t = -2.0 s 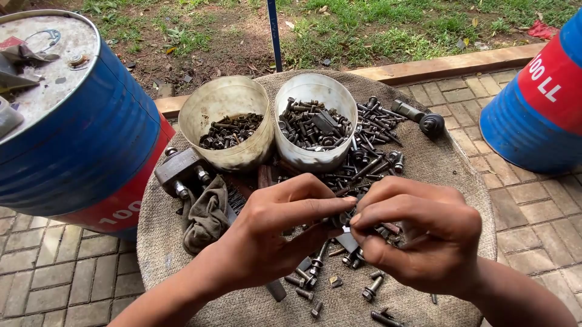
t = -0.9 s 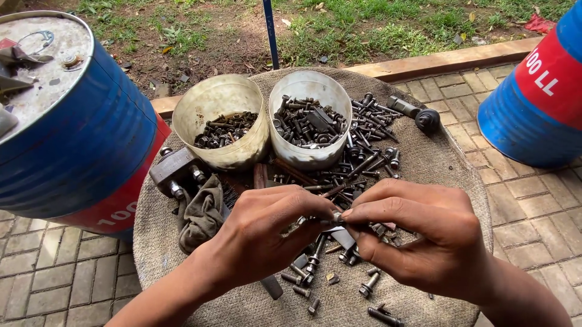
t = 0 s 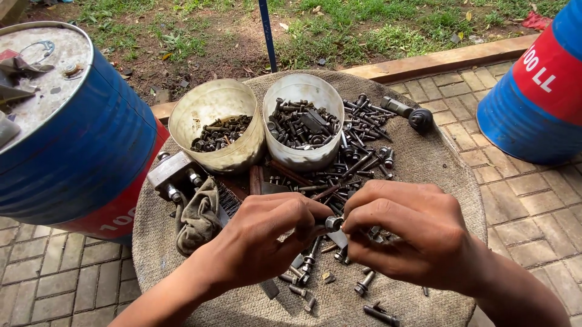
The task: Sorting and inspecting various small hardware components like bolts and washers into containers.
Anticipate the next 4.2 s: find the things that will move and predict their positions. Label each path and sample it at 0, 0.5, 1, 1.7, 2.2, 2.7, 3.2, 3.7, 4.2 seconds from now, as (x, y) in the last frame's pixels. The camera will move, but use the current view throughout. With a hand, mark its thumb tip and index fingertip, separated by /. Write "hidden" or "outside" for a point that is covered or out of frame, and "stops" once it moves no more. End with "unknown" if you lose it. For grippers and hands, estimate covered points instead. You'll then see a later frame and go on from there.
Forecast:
short steel hex bolt: (331, 223) (332, 226) (334, 225) (332, 222) (329, 221) (324, 211) (306, 174) stops
left hand: (320, 226)/(300, 233) (317, 227)/(302, 237) (309, 223)/(300, 238) (319, 229)/(320, 211) (317, 228)/(321, 204) (316, 220)/(317, 197) (307, 190)/(312, 181) (310, 195)/(313, 187) (311, 193)/(315, 188)
right hand: (335, 235)/(351, 228) (334, 237)/(347, 234) (338, 236)/(355, 232) (346, 230)/(336, 216) (343, 234)/(334, 224) (340, 215)/(336, 209) (317, 185)/(316, 177) (320, 198)/(315, 191) (313, 187)/(313, 199)

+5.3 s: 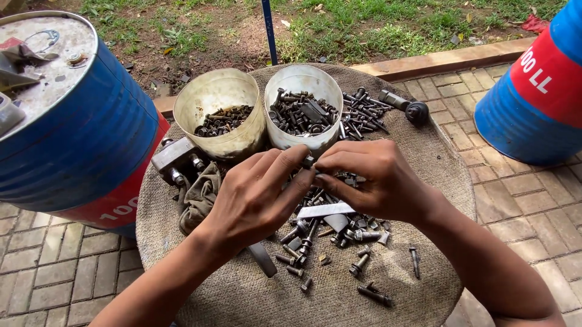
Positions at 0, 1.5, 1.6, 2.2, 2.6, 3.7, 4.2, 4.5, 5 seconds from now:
short steel hex bolt: (308, 163) (307, 166) (308, 165) (313, 171) (309, 171) (323, 178) (325, 182) stops
left hand: (301, 172)/(310, 174) (308, 172)/(313, 184) (306, 175)/(313, 185) (305, 180)/(310, 190) (310, 182)/(301, 151) (311, 187)/(323, 172) (314, 192)/(323, 177) (315, 195)/(324, 178) (313, 197)/(324, 181)
right hand: (316, 175)/(311, 174) (324, 180)/(319, 182) (324, 180)/(317, 181) (328, 183)/(322, 189) (323, 180)/(322, 174) (332, 183)/(332, 184) (334, 183)/(334, 181) (333, 183)/(333, 181) (335, 192)/(333, 189)

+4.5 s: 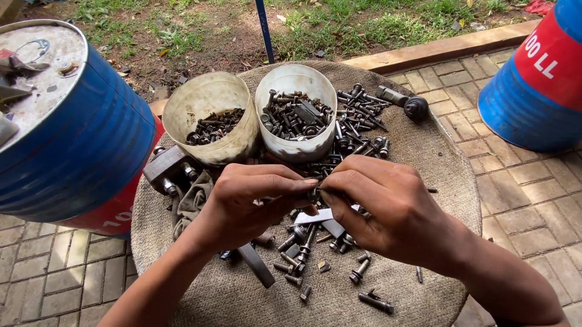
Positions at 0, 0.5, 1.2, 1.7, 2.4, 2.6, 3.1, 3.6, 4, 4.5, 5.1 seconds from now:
short steel hex bolt: (316, 193) (314, 196) (311, 198) (305, 197) (303, 191) (305, 196) (309, 197) (312, 196) (313, 193) (313, 191) (315, 196)
left hand: (307, 206)/(315, 188) (305, 209)/(316, 191) (306, 205)/(319, 195) (295, 189)/(312, 191) (301, 202)/(300, 188) (305, 201)/(305, 193) (304, 204)/(309, 195) (307, 205)/(313, 194) (308, 200)/(313, 192) (308, 199)/(312, 187) (310, 201)/(313, 194)
right hand: (325, 194)/(325, 192) (327, 204)/(325, 200) (324, 202)/(325, 198) (315, 211)/(318, 206) (314, 195)/(315, 191) (312, 202)/(314, 194) (314, 205)/(315, 201) (315, 199)/(318, 197) (318, 196)/(323, 196) (318, 202)/(324, 204) (322, 197)/(326, 197)

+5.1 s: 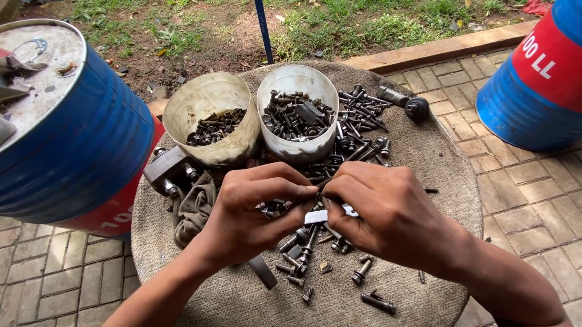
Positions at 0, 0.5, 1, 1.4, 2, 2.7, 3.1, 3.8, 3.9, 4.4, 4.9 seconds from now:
short steel hex bolt: (318, 197) (316, 208) (311, 190) (299, 175) (294, 172) (287, 163) (290, 162) (295, 178) (295, 178) (299, 188) (301, 193)
flat steel blade strip: (324, 215) (324, 215) (324, 215) (326, 226) (325, 180) (328, 180) (326, 186) (325, 193) (326, 193) (327, 200) (326, 203)
left hand: (314, 202)/(316, 195) (313, 208)/(320, 204) (300, 196)/(305, 189) (297, 180)/(299, 173) (298, 178)/(295, 166) (286, 171)/(287, 163) (286, 172)/(286, 165) (295, 186)/(294, 185) (294, 186)/(296, 185) (294, 194)/(301, 184) (293, 196)/(307, 184)
right hand: (326, 197)/(330, 197) (327, 216)/(327, 211) (323, 193)/(327, 192) (306, 242)/(314, 238) (325, 186)/(322, 182) (320, 188)/(315, 174) (323, 190)/(311, 180) (324, 194)/(315, 194) (323, 194)/(314, 194) (326, 204)/(317, 198) (324, 207)/(316, 201)

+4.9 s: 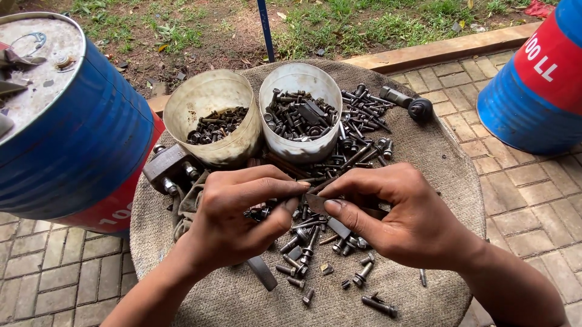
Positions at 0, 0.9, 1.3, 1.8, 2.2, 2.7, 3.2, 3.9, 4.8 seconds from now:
short steel hex bolt: (303, 195) (294, 189) (301, 207) (303, 204) (301, 196) (308, 208) (305, 209) (306, 208) (301, 194)
flat steel blade strip: (329, 206) (337, 194) (334, 199) (337, 201) (333, 193) (329, 209) (331, 205) (333, 204) (327, 204)
left hand: (295, 198)/(309, 186) (290, 197)/(300, 183) (294, 203)/(301, 202) (301, 207)/(302, 200) (296, 203)/(292, 198) (305, 209)/(307, 208) (299, 212)/(300, 212) (300, 215)/(302, 213) (298, 200)/(299, 181)
right hand: (326, 209)/(318, 204) (325, 206)/(326, 185) (325, 211)/(328, 189) (325, 213)/(329, 198) (327, 206)/(334, 188) (327, 216)/(331, 202) (331, 212)/(338, 194) (324, 217)/(335, 207) (331, 211)/(330, 201)

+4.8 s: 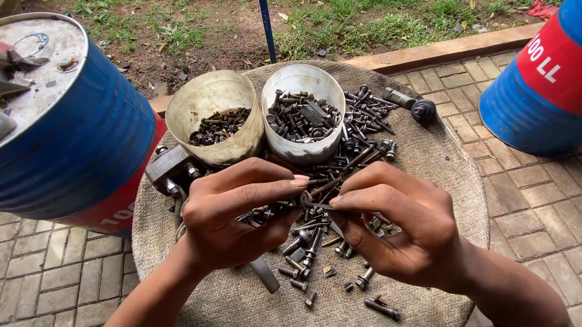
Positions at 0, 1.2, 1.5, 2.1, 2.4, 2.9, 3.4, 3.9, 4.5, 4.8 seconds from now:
short steel hex bolt: (305, 197) (300, 195) (302, 182) (314, 206) (310, 200) (307, 197) (309, 201) stops
flat steel blade strip: (331, 207) (327, 202) (345, 198) (339, 210) (342, 208) (342, 214) stops
left hand: (302, 203)/(303, 183) (290, 194)/(299, 176) (291, 191)/(304, 162) (305, 208)/(318, 185) (300, 204)/(319, 192) (302, 208)/(304, 191) (308, 210)/(307, 194) stops
right hand: (335, 215)/(334, 204) (333, 215)/(335, 203) (346, 207)/(343, 194) (328, 224)/(328, 211) (343, 214)/(340, 202) (338, 221)/(339, 210) (339, 227)/(340, 216) stops

